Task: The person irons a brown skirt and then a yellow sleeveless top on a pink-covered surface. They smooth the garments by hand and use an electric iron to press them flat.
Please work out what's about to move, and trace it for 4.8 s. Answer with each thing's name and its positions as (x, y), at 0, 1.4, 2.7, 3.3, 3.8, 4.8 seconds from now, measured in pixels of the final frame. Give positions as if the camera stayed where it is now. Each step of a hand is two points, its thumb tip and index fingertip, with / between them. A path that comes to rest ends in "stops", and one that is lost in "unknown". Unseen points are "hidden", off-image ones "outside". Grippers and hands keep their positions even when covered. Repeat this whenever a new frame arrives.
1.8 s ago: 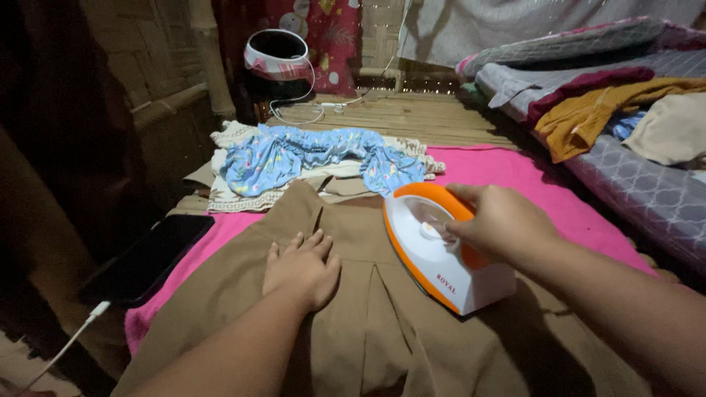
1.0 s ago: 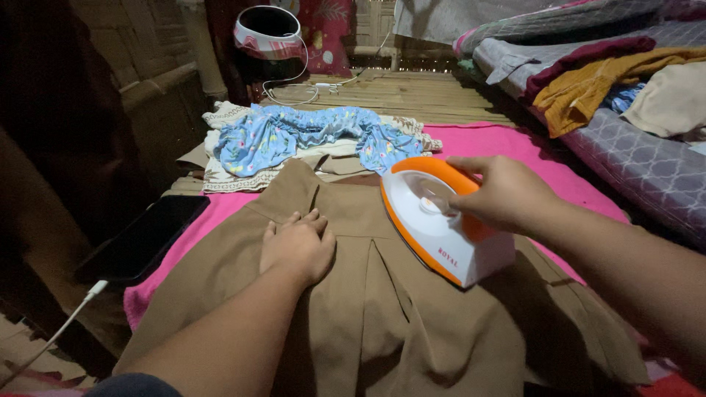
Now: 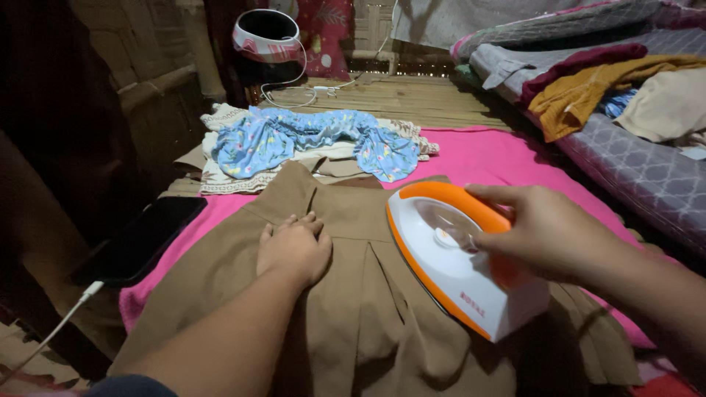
orange and white electric iron: (463, 258) (463, 229) (540, 205) stops
brown pleated skirt: (366, 296) (366, 296) (366, 296) (374, 288) (379, 189) (316, 161)
left hand: (323, 235)/(318, 224) (366, 219)/(361, 210) (402, 231)/(398, 221) (275, 225)/(252, 226) (228, 113)/(217, 108) (278, 184)/(259, 171)
right hand: (474, 247)/(475, 195) (476, 213)/(471, 172) (571, 151)/(566, 136) (484, 254)/(494, 242) (478, 108)/(481, 96) (383, 219)/(386, 197)

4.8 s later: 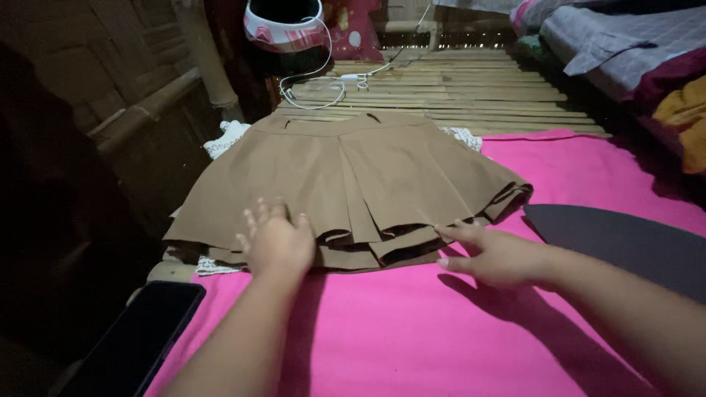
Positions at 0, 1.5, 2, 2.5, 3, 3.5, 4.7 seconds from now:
brown pleated skirt: (347, 187) (352, 276) stops
yellow ribbed top: (686, 119) outside (502, 137) (426, 221) (412, 146) (430, 249) (388, 286)
left hand: (302, 217)/(278, 199) (635, 170)/(603, 156) (518, 106)/(491, 97) (339, 181)/(359, 176) (218, 148)/(215, 164) (278, 116)/(242, 102) (258, 281)/(193, 267)
right hand: (439, 264)/(438, 226) outside (599, 150)/(559, 104) (538, 285)/(529, 256) (621, 79)/(615, 78) (626, 130)/(620, 120) (587, 245)/(588, 236)

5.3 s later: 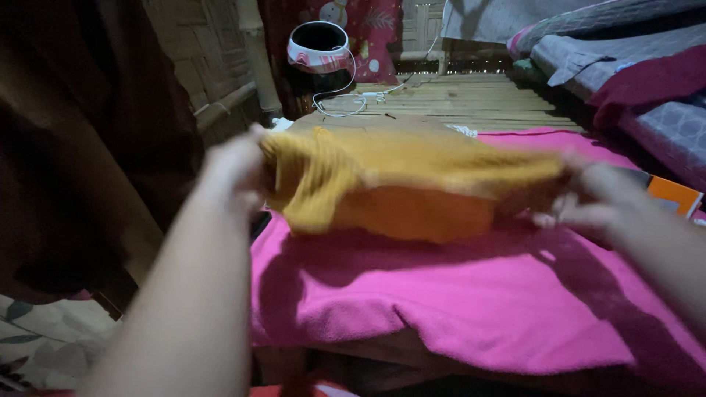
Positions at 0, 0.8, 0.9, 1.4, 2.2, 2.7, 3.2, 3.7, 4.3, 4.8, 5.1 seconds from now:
yellow ribbed top: (403, 182) (373, 202) (375, 201) (439, 174) (422, 24) (444, 229) (425, 267) (429, 273) (433, 267) (420, 264) (416, 260)
left hand: (282, 145)/(298, 149) (255, 132)/(266, 128) (253, 139)/(266, 130) (292, 179)/(299, 178) outside (281, 269)/(289, 253) (302, 179)/(294, 186) (329, 185)/(333, 194) (300, 140)/(301, 139) (322, 215)/(322, 215) (326, 209)/(329, 206)
right hand: (565, 156)/(537, 170) (489, 207)/(475, 188) (478, 212)/(463, 203) (558, 128)/(539, 101) outside (580, 302)/(571, 273) (533, 213)/(525, 207) (481, 262)/(490, 259) (531, 145)/(527, 161) (462, 201)/(470, 183) (475, 209)/(475, 203)

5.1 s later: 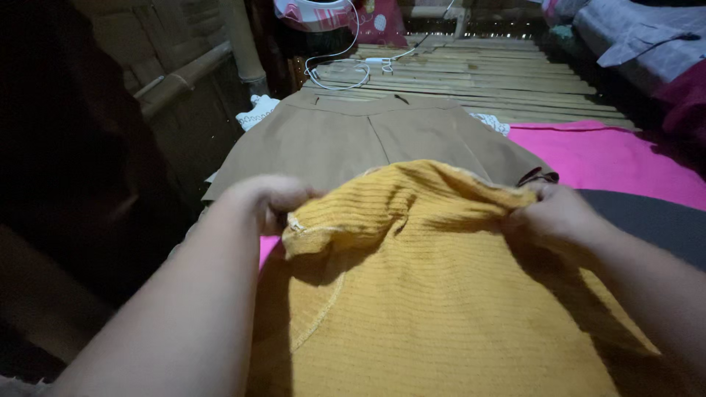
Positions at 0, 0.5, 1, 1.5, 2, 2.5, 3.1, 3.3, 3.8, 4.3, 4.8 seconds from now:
yellow ribbed top: (430, 287) (420, 281) (422, 279) (427, 280) (427, 276) (416, 261) (412, 269) (405, 274) (401, 272) (410, 275) (400, 268)
left hand: (313, 215)/(318, 210) (284, 152)/(265, 132) (329, 145)/(307, 138) (371, 151)/(328, 113) (428, 253)/(404, 216) (433, 272)/(409, 234) (484, 280)/(458, 227) (586, 329)/(557, 273) outside outside (547, 256)/(520, 215)
right hand: (512, 221)/(510, 210) (512, 193)/(525, 167) (498, 188)/(512, 183) (476, 191)/(500, 144) (678, 286)/(684, 267) (655, 268)/(695, 260) outside (704, 248)/outside (605, 284)/(604, 254) (601, 280)/(599, 247) outside

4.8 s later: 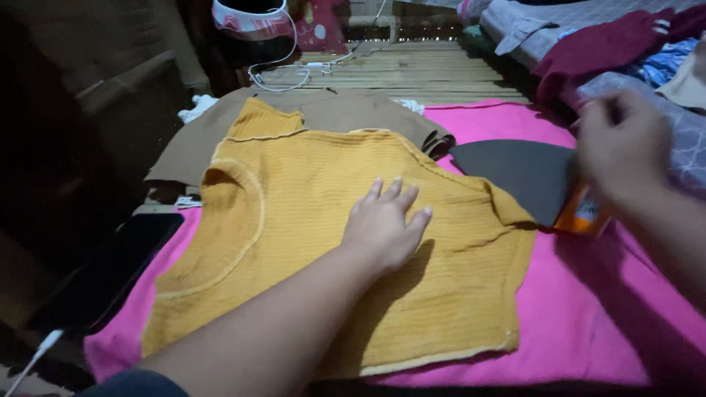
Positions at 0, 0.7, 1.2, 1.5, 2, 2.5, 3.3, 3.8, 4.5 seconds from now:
orange and white electric iron: (535, 180) (546, 212) (583, 147) (586, 129) (410, 243) (408, 239) (416, 233) (410, 241) (412, 233)
left hand: (430, 209)/(414, 184) (502, 245)/(504, 218) (507, 251)/(511, 231) (446, 209)/(444, 188) (314, 253)/(297, 228) (303, 249)/(285, 227) (301, 248)/(282, 226) (300, 246)/(282, 226) (278, 247)/(261, 225)
right hand: (595, 106)/(593, 116) (576, 200)/(574, 205) (614, 144)/(619, 120) (598, 86)/(592, 45) (390, 207)/(380, 166) (395, 201)/(386, 163) (407, 199)/(393, 160) (396, 208)/(387, 177) (378, 198)/(402, 177)

